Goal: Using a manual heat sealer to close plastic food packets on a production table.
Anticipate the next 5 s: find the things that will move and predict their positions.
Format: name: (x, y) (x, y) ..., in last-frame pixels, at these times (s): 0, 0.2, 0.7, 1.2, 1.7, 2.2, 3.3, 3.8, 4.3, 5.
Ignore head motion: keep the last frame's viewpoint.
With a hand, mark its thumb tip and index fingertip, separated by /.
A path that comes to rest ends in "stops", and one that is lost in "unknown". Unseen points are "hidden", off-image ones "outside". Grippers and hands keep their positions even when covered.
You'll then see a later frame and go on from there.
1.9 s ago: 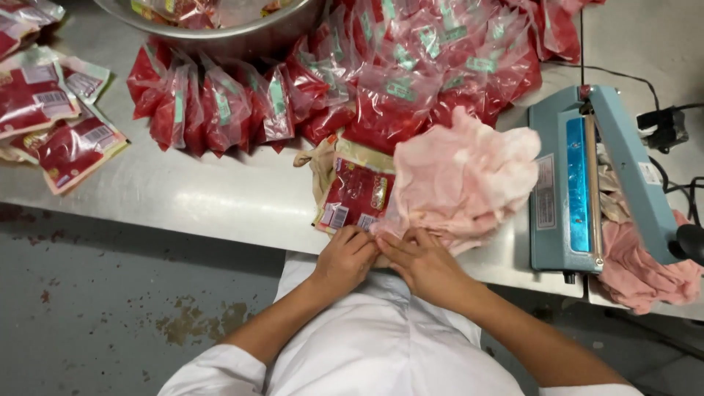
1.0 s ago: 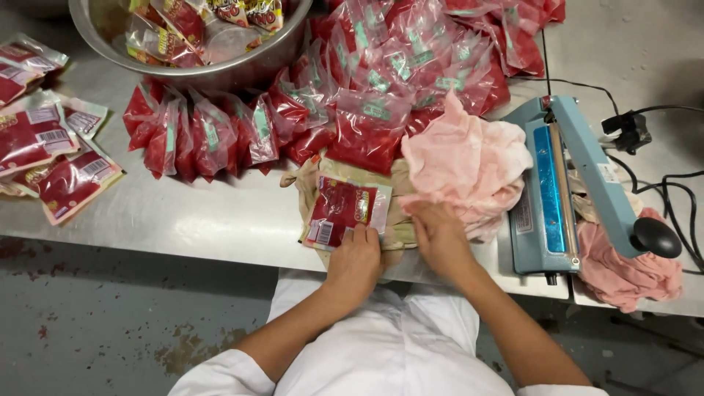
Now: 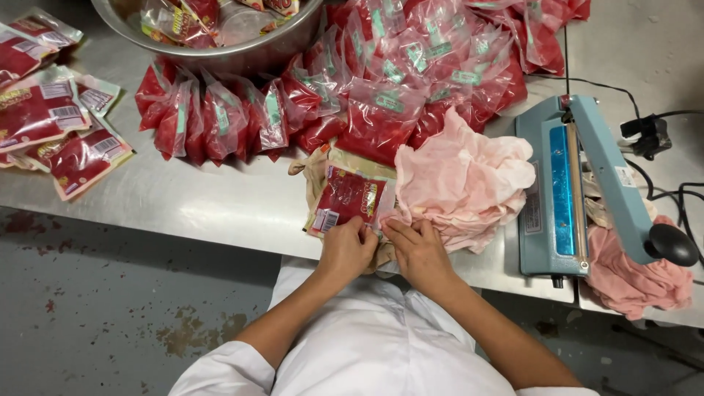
red printed sauce packet: (350, 202) (352, 202) (351, 203) (351, 205) (400, 217) (533, 254) (539, 183) (536, 185) (510, 219) (87, 83)
light pink cloth: (462, 181) (464, 180) (462, 176) (489, 176) (473, 149) stops
left hand: (370, 230)/(363, 239) (370, 233)/(363, 240) (370, 253)/(370, 251) (371, 243)/(369, 244) (403, 249)/(405, 237) (521, 247)/(523, 235) (530, 172)/(518, 175) (529, 176)/(518, 177) (497, 208)/(501, 192) (141, 128)/(107, 115)
right hand: (395, 243)/(384, 231) (386, 248)/(374, 232) (398, 252)/(376, 236) (414, 215)/(411, 189) (409, 228)/(401, 226) (655, 288)/(655, 280) (600, 239)/(604, 215) (600, 242)/(604, 223) (663, 192)/(661, 179) outside

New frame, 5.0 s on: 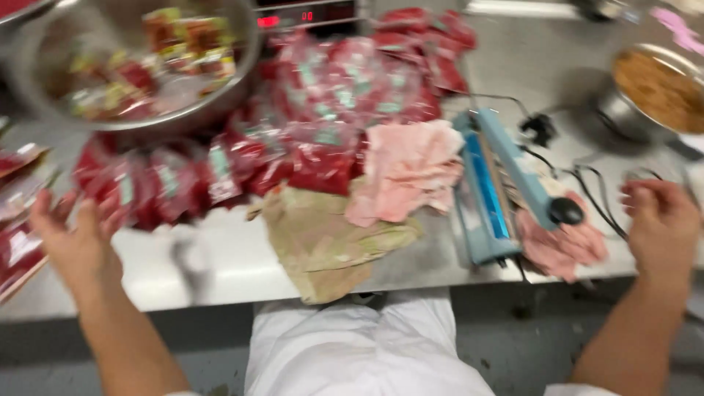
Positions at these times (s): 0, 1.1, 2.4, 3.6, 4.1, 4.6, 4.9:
off-white rag: (539, 176) (464, 293) (472, 150) (613, 217) (538, 189) stops
blue heat sealer with lever: (497, 185) (497, 185) (501, 184) (501, 170) (505, 181) (507, 189) (509, 195)
left hand: (81, 202)/(41, 196) (462, 290)/(466, 256) (457, 166)/(483, 140) (602, 201)/(630, 200) (398, 254)/(423, 230) (98, 66)/(73, 73) (113, 97)/(96, 71)
right hand: (638, 191)/(622, 188) (485, 293)/(483, 291) (612, 50)/(588, 65) (599, 47)/(590, 63) (589, 142)/(575, 143) unknown

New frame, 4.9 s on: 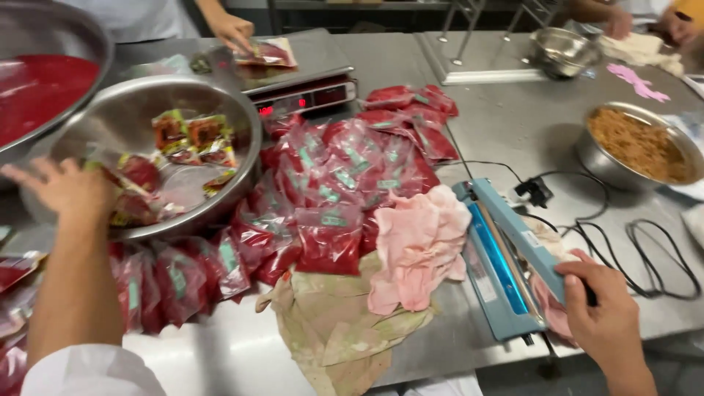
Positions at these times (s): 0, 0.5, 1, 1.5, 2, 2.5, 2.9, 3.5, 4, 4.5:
red printed sauce packet: (127, 204) (212, 196) (338, 312) (348, 300) (349, 303) (346, 304) (344, 305) (332, 307) hidden hidden
light pink cloth: (418, 247) (418, 247) (418, 247) (418, 247) (418, 247) (418, 233) (409, 236) (450, 262) (334, 355) (359, 345)
left hand: (113, 193)/(98, 170) (222, 170)/(221, 142) (326, 295)/(337, 290) (321, 287)/(318, 284) (306, 295)/(311, 300) (309, 294)/(306, 283) (310, 284)/(312, 285) (306, 284)/(306, 290) (312, 292)/(308, 291) (319, 301)/(316, 310)
right hand: (573, 276)/(558, 269) (430, 255)/(417, 242) (369, 284)/(368, 279) (382, 286)/(381, 284) (387, 293)/(390, 294) (401, 292)/(391, 271) (413, 244)/(424, 239) (501, 253)/(511, 241) (302, 348)/(282, 283) (347, 299)/(343, 297)

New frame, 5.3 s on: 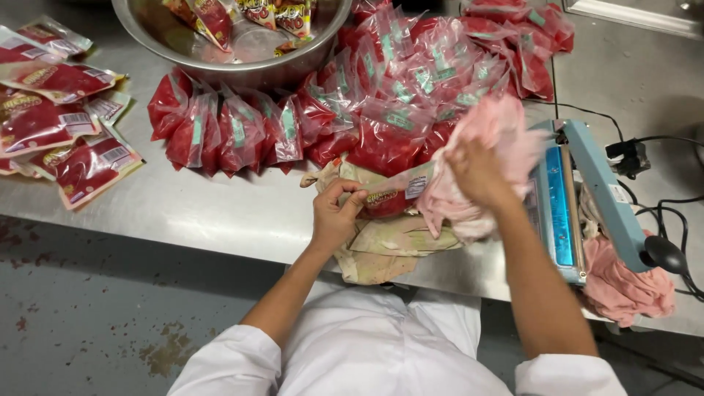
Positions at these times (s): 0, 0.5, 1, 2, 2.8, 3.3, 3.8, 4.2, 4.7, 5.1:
red printed sauce packet: (391, 194) (382, 199) (502, 266) (550, 204) (550, 199) (544, 198) (541, 193) (530, 201) stops
blue heat sealer with lever: (580, 200) (580, 200) (580, 200) (580, 200) (580, 200) (573, 202) (567, 198) stops
left hand: (366, 191)/(363, 192) (365, 192)/(360, 188) (462, 262)/(473, 246) (563, 187)/(519, 193) (570, 183)/(525, 191) (552, 186)/(515, 187) (549, 179)/(533, 176) (525, 191)/(514, 195) (528, 191)/(515, 203) (525, 189)/(515, 202)
right hand: (443, 155)/(468, 130) (400, 189)/(400, 185) (544, 262)/(544, 273) (570, 200)/(567, 195) (586, 230)/(576, 228) (600, 231)/(616, 212) (593, 250)/(598, 237) (593, 252)/(598, 240) (599, 248)/(601, 234) (595, 252)/(596, 237)

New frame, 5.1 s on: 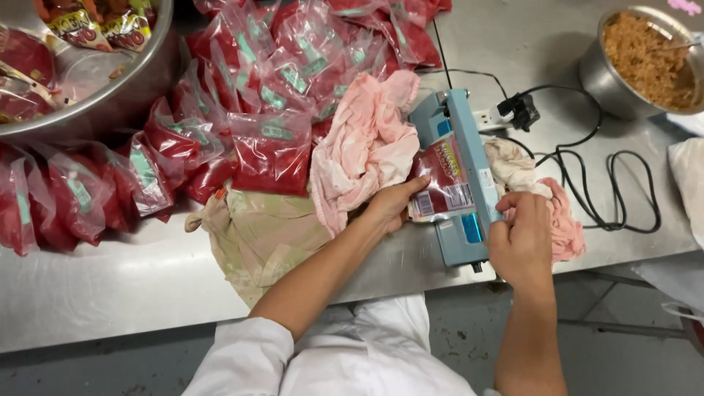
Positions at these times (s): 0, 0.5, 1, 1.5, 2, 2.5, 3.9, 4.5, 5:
red printed sauce packet: (440, 179) (444, 177) (442, 177) (413, 269) (282, 246) (281, 243) (257, 235) hidden hidden
light pink cloth: (363, 145) (363, 145) (363, 145) (363, 145) (363, 145) (363, 145) (348, 166) (281, 274) (310, 264)
left hand: (431, 173)/(428, 185) (452, 186)/(442, 164) (439, 170)/(434, 173) (391, 258)/(399, 244) (244, 229)/(244, 209) (263, 241)/(268, 215) (214, 227)/(210, 246) (211, 237)/(218, 237) (220, 238)/(220, 244)
right hand: (503, 227)/(500, 212) (504, 226)/(500, 215) (504, 223)/(497, 212) (462, 269)/(473, 242) (311, 233)/(311, 241) (308, 233)/(311, 242) (339, 178)/(358, 182) (189, 277)/(152, 212) (250, 246)/(244, 229)

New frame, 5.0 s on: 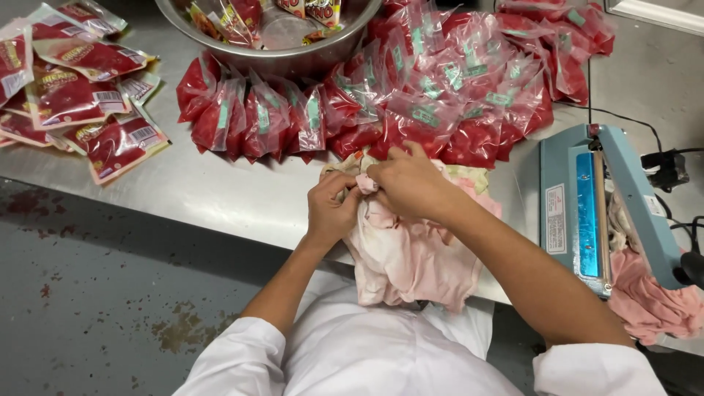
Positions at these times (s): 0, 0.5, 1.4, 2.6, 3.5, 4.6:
red printed sauce packet: hidden (380, 193) (398, 189) (576, 283) (562, 202) (559, 200)
light pink cloth: (416, 236) (418, 241) (498, 179) (473, 179) stops
left hand: (365, 184)/(365, 188) (380, 188)/(382, 192) (360, 178)/(365, 180) (546, 269)/(536, 245) (539, 197)/(523, 172) (554, 199)/(542, 187)
right hand: (379, 201)/(377, 185) (412, 198)/(413, 189) (531, 134)/(539, 108) (627, 295)/(619, 302) (636, 263)/(644, 245) (631, 264)/(633, 255)

